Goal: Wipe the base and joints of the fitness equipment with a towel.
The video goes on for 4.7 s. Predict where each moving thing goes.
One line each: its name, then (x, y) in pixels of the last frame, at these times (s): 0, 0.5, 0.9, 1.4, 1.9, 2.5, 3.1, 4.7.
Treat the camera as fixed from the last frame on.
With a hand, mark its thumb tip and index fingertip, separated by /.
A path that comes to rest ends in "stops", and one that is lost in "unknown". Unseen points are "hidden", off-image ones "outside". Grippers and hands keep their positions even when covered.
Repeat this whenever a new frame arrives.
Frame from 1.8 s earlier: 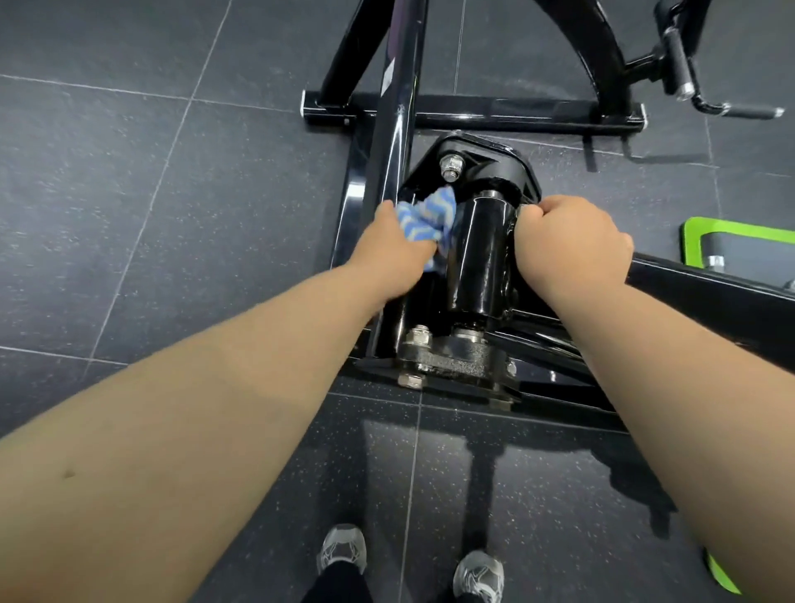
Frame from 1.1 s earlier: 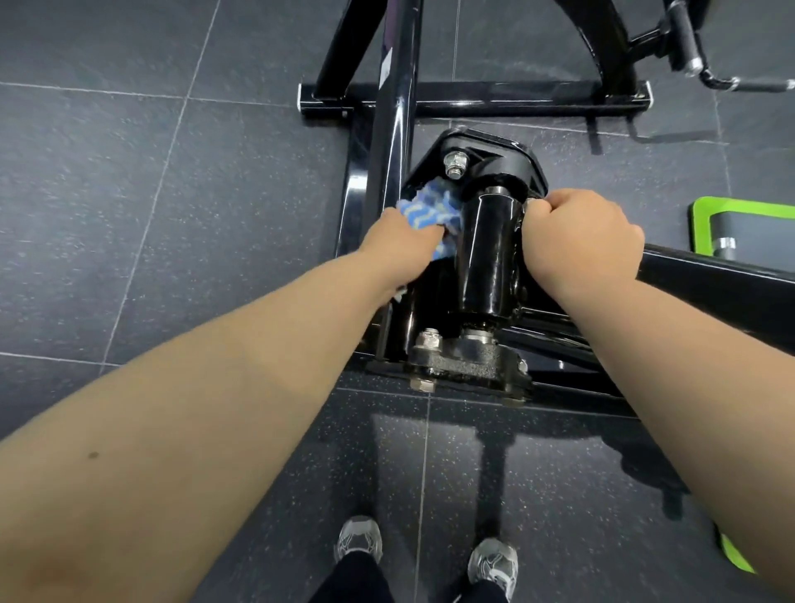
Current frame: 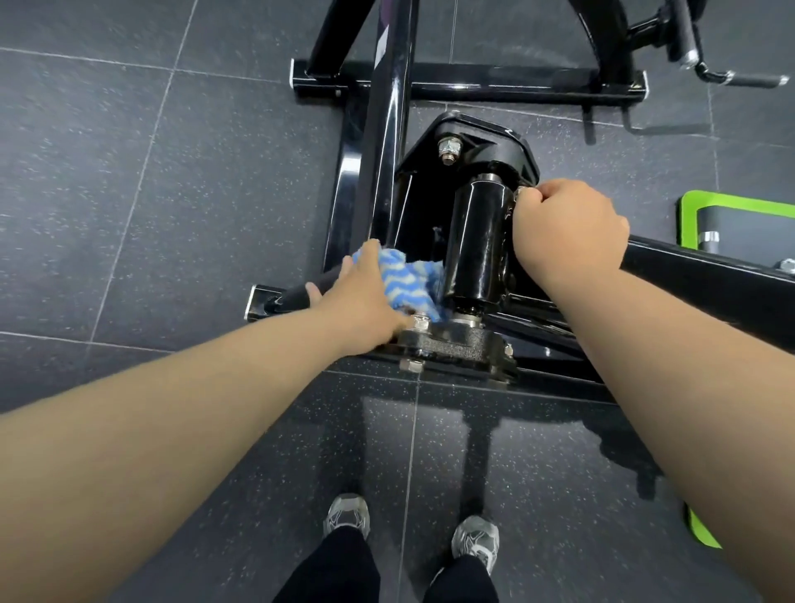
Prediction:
blue and white zigzag towel: (409, 281) (428, 179) (422, 273) (413, 237) (442, 209) (443, 230) (391, 246) (444, 115)
left hand: (401, 319)/(383, 243) (441, 194)/(396, 179) (415, 309)/(371, 228) (430, 267)/(399, 247) (415, 209)/(413, 211) (431, 212)/(436, 205) (359, 270)/(391, 239) (447, 116)/(452, 123)
right hand: (544, 188)/(530, 217) (541, 192)/(539, 226) (540, 195)/(546, 229) (540, 197)/(538, 228) (518, 189)/(510, 186) (462, 202)/(498, 187) (460, 223)/(469, 195) (523, 141)/(524, 171)

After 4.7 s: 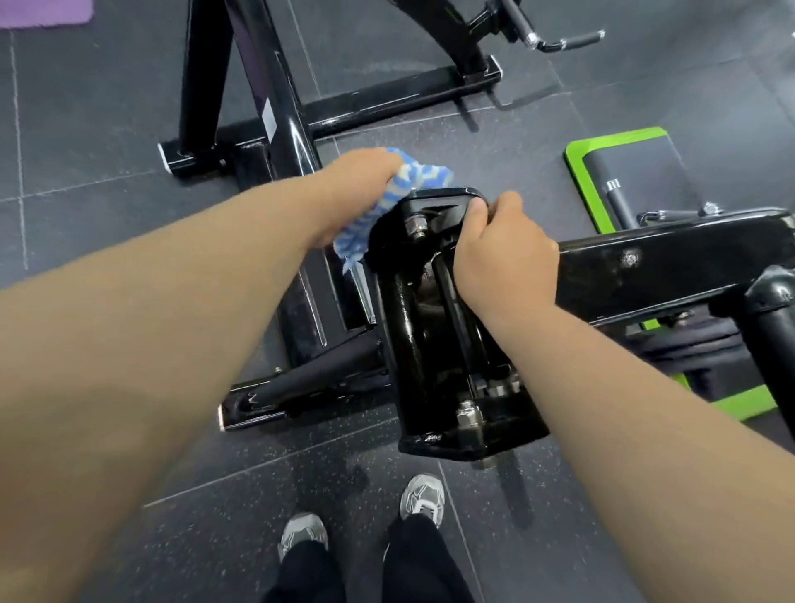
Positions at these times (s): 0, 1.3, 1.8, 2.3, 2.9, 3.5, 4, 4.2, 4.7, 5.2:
blue and white zigzag towel: (395, 190) hidden (454, 192) (459, 197) (418, 220) (459, 214) (521, 258) (609, 270) (691, 245) (758, 223)
left hand: (398, 189)/(407, 196) (373, 217)/(382, 224) (354, 226)/(379, 222) (365, 230)/(374, 241) (356, 248)/(377, 252) (406, 162)/(407, 223) (421, 225)/(410, 173) (490, 274)/(502, 225) (602, 289)/(593, 232) (727, 237)/(688, 213)

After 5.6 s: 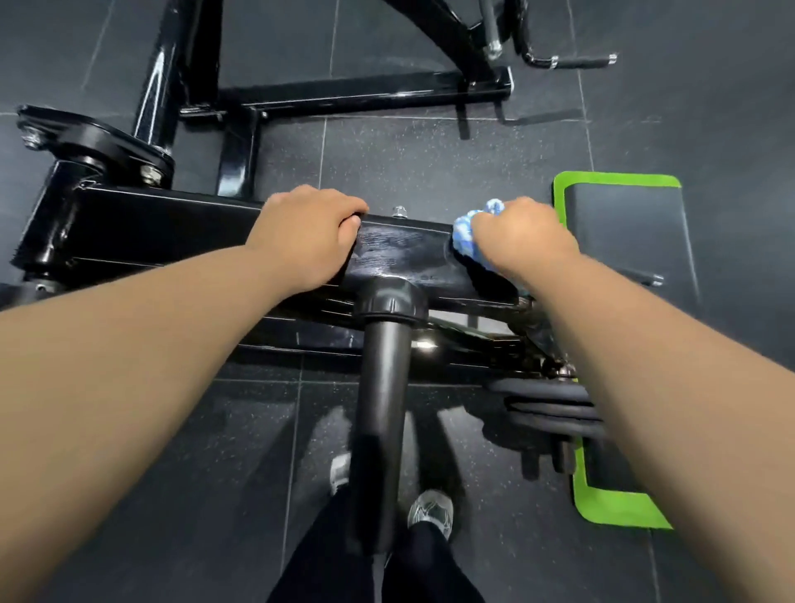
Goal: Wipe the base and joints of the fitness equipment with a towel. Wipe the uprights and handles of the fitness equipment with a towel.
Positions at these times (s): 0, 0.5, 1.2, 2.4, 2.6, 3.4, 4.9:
blue and white zigzag towel: (470, 231) (477, 227) (485, 276) (384, 295) (390, 338) (371, 357) (398, 368)
left hand: (353, 209)/(365, 208) (358, 200)/(360, 215) (426, 251)/(445, 222) (362, 362)/(372, 363) (354, 365)/(380, 388) (331, 378)/(355, 385) (391, 344)/(380, 360)
right hand: (490, 221)/(491, 234) (451, 217)/(460, 223) (473, 305)/(479, 239) (383, 321)/(370, 318) (402, 361)/(381, 300) (350, 355)/(352, 350) (412, 386)/(422, 425)

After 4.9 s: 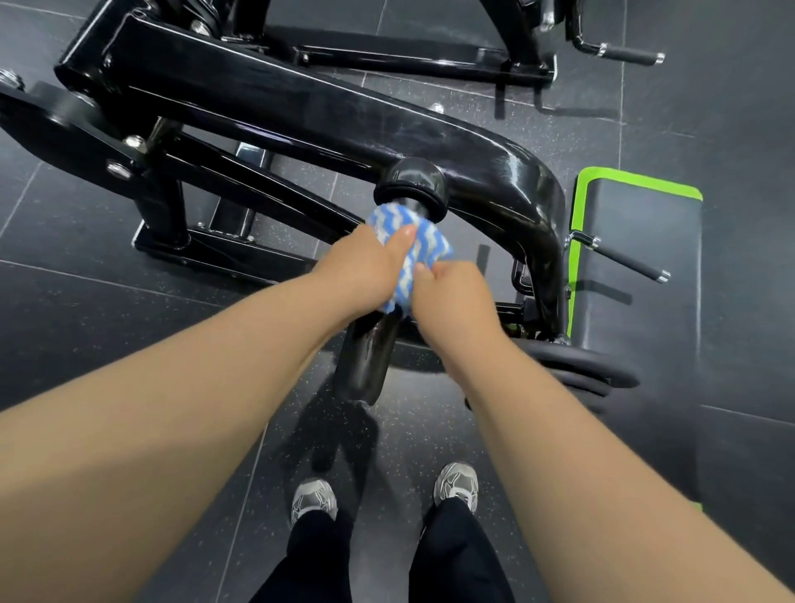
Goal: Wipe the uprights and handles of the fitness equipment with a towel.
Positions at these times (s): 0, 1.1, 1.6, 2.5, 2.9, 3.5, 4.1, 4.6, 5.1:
blue and white zigzag towel: (410, 246) (391, 263) (384, 296) (420, 266) (395, 292) (398, 223) (386, 253) (353, 398) (377, 398)
left hand: (408, 222)/(391, 251) (360, 183)/(393, 225) (364, 218)/(393, 257) (337, 234)/(347, 230) (331, 302)/(360, 291) (299, 305)/(324, 300) (310, 325)/(334, 318) (327, 324)/(353, 318) (328, 359)/(354, 352)
right hand: (421, 263)/(426, 291) (479, 200)/(443, 237) (469, 251)/(428, 280) (435, 231)/(410, 241) (426, 223)/(416, 232) (374, 232)/(422, 207) (366, 243)/(376, 267) (329, 390)/(326, 404) (359, 397)/(378, 422)

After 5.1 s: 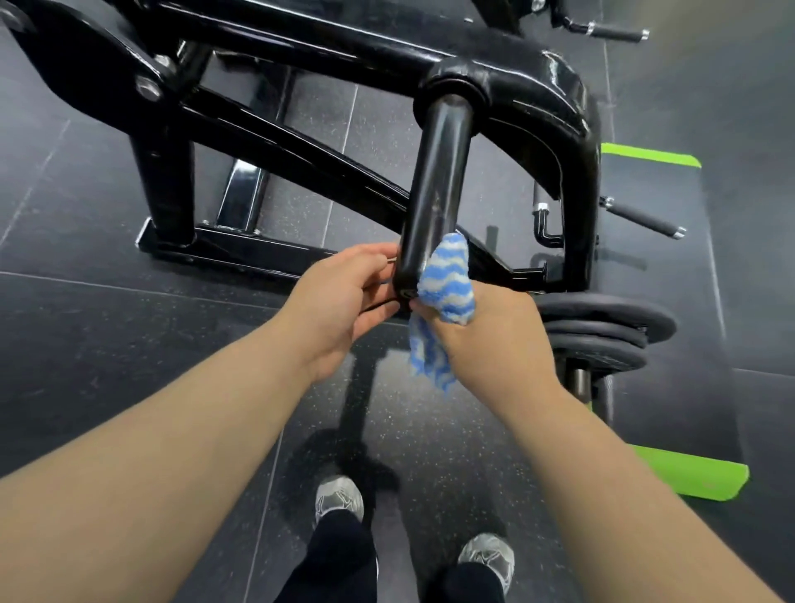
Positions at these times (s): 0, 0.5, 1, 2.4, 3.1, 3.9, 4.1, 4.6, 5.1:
blue and white zigzag towel: (441, 298) (500, 248) (476, 174) (593, 104) (596, 129) (572, 81) (596, 168) (601, 174) (603, 193)
left hand: (384, 262)/(413, 249) (401, 212)/(425, 212) (390, 179)/(405, 179) (556, 57)/(539, 40) (550, 64)/(538, 50) (544, 126)/(540, 80) (534, 145)/(532, 125) (522, 176)/(548, 159) (544, 194)/(562, 180)
right hand: (421, 297)/(442, 326) (481, 222)/(483, 248) (458, 152)/(426, 163) (597, 90)/(579, 121) (583, 129)/(575, 128) (578, 63)/(552, 79) (606, 144)/(581, 151) (607, 161)/(591, 140) (604, 186)/(627, 138)

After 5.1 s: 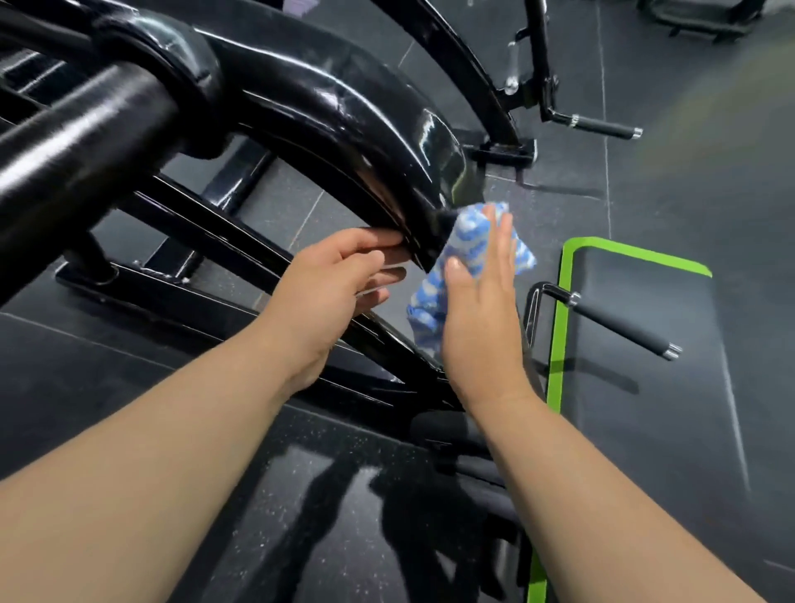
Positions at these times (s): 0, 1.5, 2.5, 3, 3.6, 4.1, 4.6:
blue and white zigzag towel: (460, 267) (392, 235) (366, 237) (338, 209) (318, 182) (436, 317) (501, 298)
left hand: (379, 258)/(404, 240) (351, 222)/(371, 211) (337, 194)/(327, 178) (295, 181)/(291, 165) (298, 165)/(279, 146) (433, 315)/(451, 290) (457, 337)/(464, 308)
right hand: (454, 255)/(495, 185) (467, 160)/(446, 156) (421, 252)/(446, 166) (427, 259)/(455, 184) (446, 233)/(445, 170) (503, 287)/(490, 248) (518, 305)/(521, 254)

